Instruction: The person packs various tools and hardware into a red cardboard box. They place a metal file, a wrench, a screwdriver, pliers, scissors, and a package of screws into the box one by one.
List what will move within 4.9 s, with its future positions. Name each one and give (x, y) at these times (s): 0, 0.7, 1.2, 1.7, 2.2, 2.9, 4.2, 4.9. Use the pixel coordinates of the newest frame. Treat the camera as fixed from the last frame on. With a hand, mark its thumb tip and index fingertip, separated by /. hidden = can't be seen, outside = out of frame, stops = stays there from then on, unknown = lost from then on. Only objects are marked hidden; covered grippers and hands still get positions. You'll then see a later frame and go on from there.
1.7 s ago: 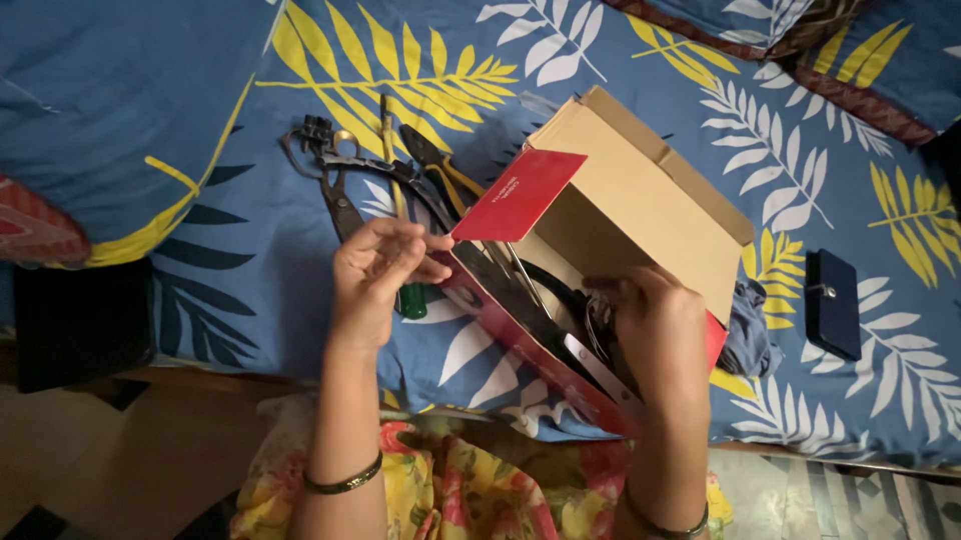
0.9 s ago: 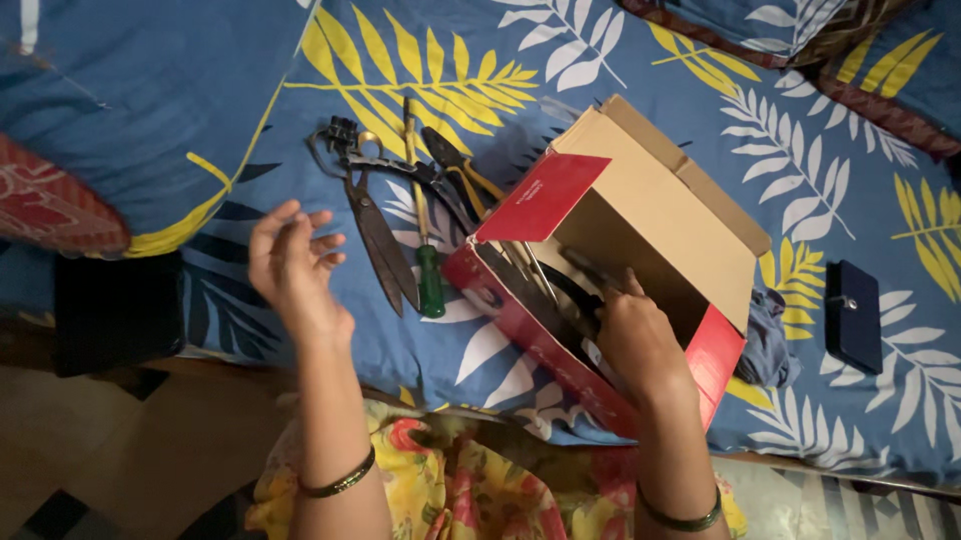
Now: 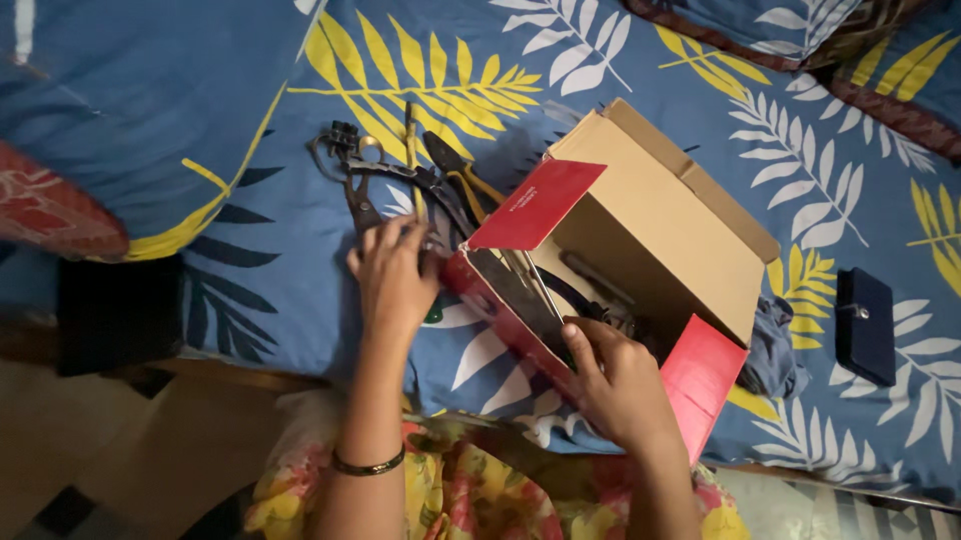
long screwdriver with green handle: (417, 207) (415, 214) (357, 173) (386, 148) (409, 147) (427, 168) (741, 387) (634, 286)
black-handled metal punch pliers: (416, 177) (406, 176) (370, 146) (429, 144) (464, 307) stops
left hand: (432, 250)/(425, 228) (416, 234)/(410, 222) (387, 249)/(377, 218) (383, 235)/(373, 215) (401, 236)/(384, 216) (438, 267)/(420, 204) (415, 248)/(445, 188) (411, 226)/(433, 236)
right hand: (570, 330)/(572, 324) (571, 331)/(574, 324) (570, 332)/(574, 323) (568, 332)/(572, 326) (569, 332)/(573, 326) (569, 329)/(580, 302) (816, 476)/(823, 436) (695, 304)/(709, 277)

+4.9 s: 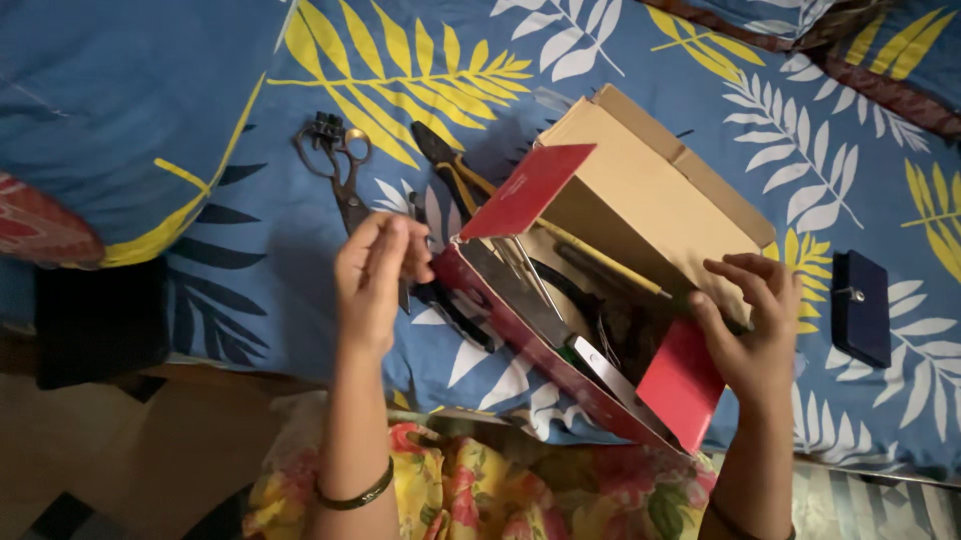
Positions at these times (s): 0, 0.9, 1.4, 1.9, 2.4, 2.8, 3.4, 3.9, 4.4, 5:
long screwdriver with green handle: (634, 279) (656, 286) stops
black-handled metal punch pliers: (443, 297) (439, 286) (431, 332) (724, 263) (564, 266) (558, 280) (548, 279) stops
small black multi-tube part: (326, 127) (326, 127) (326, 127) (326, 127) (326, 127) (326, 127) (326, 127) (345, 127) (445, 238) (482, 305)
left hand: (401, 221)/(425, 231) (443, 296)/(412, 252) (438, 357)/(436, 309) (399, 244)/(390, 220) (341, 213)/(337, 209) (372, 229)/(353, 222) (402, 207)/(379, 178) (346, 140)/(343, 113) (437, 270)/(413, 212) (468, 336)/(480, 283)
right hand: (696, 295)/(711, 268) (766, 367)/(755, 344) (459, 414)/(466, 361) (748, 344)/(766, 293) (604, 308)/(606, 266) (596, 330)/(594, 302) (550, 372)/(557, 345) (547, 378)/(559, 346) (537, 377)/(553, 340) (504, 371)/(527, 293)

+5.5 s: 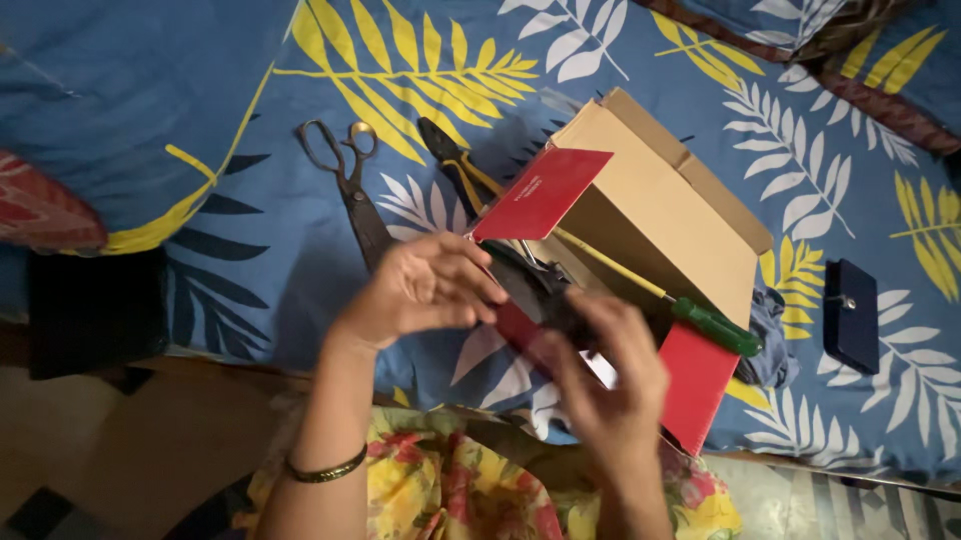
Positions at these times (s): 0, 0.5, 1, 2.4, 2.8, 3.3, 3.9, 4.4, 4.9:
small black multi-tube part: (568, 318) (623, 320) (607, 304) (609, 281) stops
large metal scissors: (357, 201) (357, 201) (356, 200) (395, 175) (579, 336) (631, 382) (652, 334) (615, 304) (583, 316)
left hand: (467, 313)/(480, 261) (371, 211)/(349, 199) (400, 237)/(365, 194) (395, 222)/(363, 199) (502, 322)/(520, 319) (621, 388)/(621, 392) (316, 212)/(284, 221) (356, 188)/(332, 200) (429, 198)/(422, 195)
right hand: (552, 337)/(575, 295) (616, 332)/(624, 300) (613, 324)/(616, 298) (601, 327)/(615, 301) (794, 366)/(785, 324) (663, 427)/(673, 375) (688, 373)/(698, 350) (623, 326)/(651, 312) (600, 350)/(620, 314)

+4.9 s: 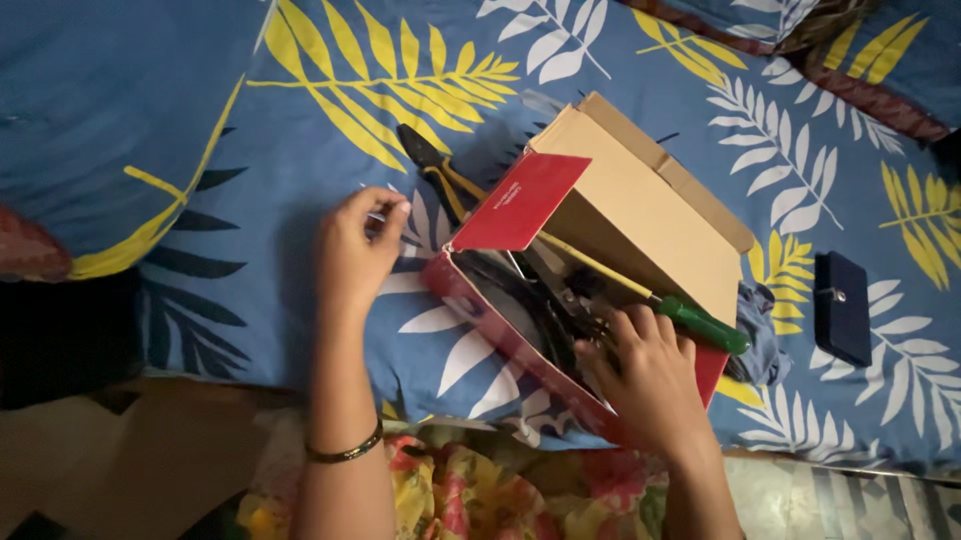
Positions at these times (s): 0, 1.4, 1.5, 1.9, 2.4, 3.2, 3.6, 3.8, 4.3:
red cardboard box: (589, 270) (593, 269) (592, 267) (561, 260) (465, 214) (456, 218) stops
large metal scissors: (563, 315) (504, 275) stops
yellow and black pliers: (438, 168) (397, 186) (376, 188) (284, 195) (216, 252) (493, 303) (517, 276) (506, 263) (416, 238)
left hand: (406, 204)/(399, 201) (387, 192)/(404, 162) (362, 206)/(377, 169) (304, 218)/(261, 171) (255, 238)/(190, 184) (466, 291)/(514, 248) (425, 290)/(431, 232) (296, 261)/(272, 237) (347, 268)/(338, 234)
right hand: (583, 348)/(602, 312) (551, 400)/(546, 383) (551, 400)/(549, 386) (559, 391)/(545, 372) (503, 347)/(480, 329) (533, 371)/(601, 272) (585, 321)/(581, 251) (565, 316)/(558, 241) (462, 286)/(464, 216)

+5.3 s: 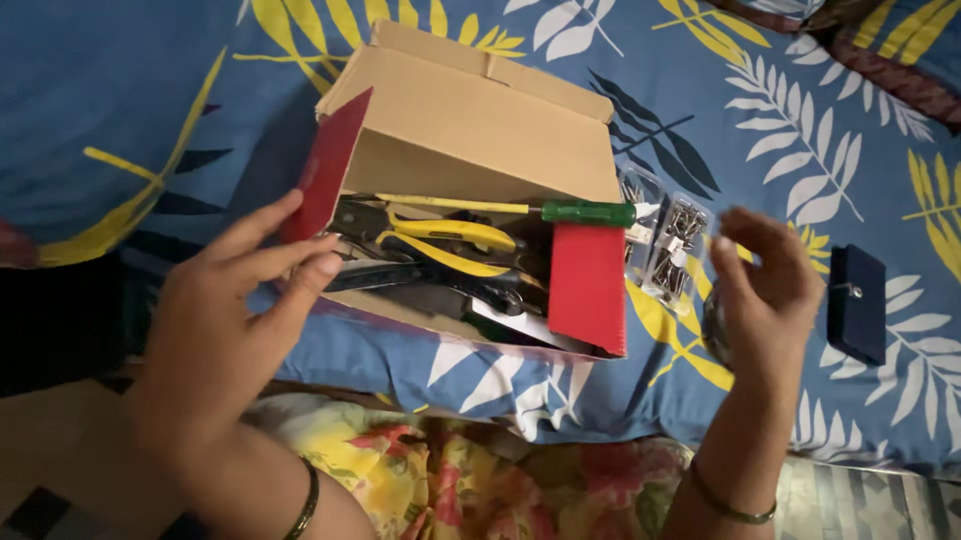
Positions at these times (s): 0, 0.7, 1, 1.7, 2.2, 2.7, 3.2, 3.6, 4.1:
red cardboard box: (470, 202) (473, 201) (467, 203) (452, 208) (442, 214) (426, 223) (417, 226) (411, 226) (419, 224)
clear plastic pack of screws: (674, 251) (677, 247) (675, 243) (683, 250) (739, 262) (614, 247) (454, 289) (433, 303) (392, 297)
left hand: (333, 265)/(325, 241) (317, 264)/(312, 239) (318, 263)/(314, 233) (313, 262)/(313, 238) (307, 264)/(292, 226) (304, 271)/(283, 229) stops
right hand: (715, 245)/(731, 218) (677, 300)/(686, 277) (677, 292)/(692, 269) (699, 303)/(706, 275) (770, 330)/(772, 288) (701, 283)/(654, 244) (560, 270)/(514, 255) (532, 286)/(487, 271) (471, 290)/(437, 266)

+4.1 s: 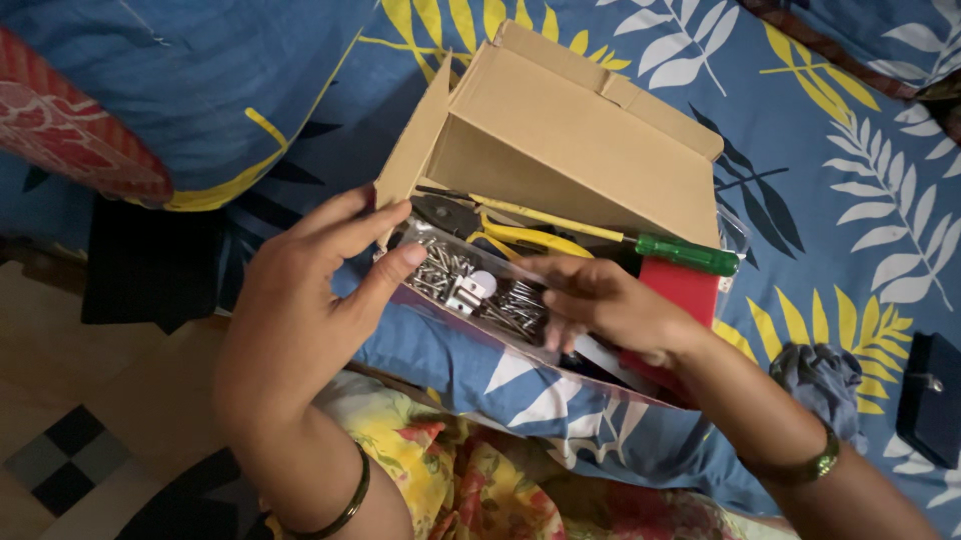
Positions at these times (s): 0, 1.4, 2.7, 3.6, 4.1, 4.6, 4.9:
clear plastic pack of screws with white brackets: (731, 234) (724, 246) (847, 282) (507, 213) (497, 215) (498, 216) (485, 209)
right hand: (544, 298)/(512, 269) (675, 278)/(742, 251) (821, 328)/(928, 272) (535, 270)/(538, 176) (514, 262)/(520, 173) (512, 250)/(512, 199) (502, 229)/(490, 186)

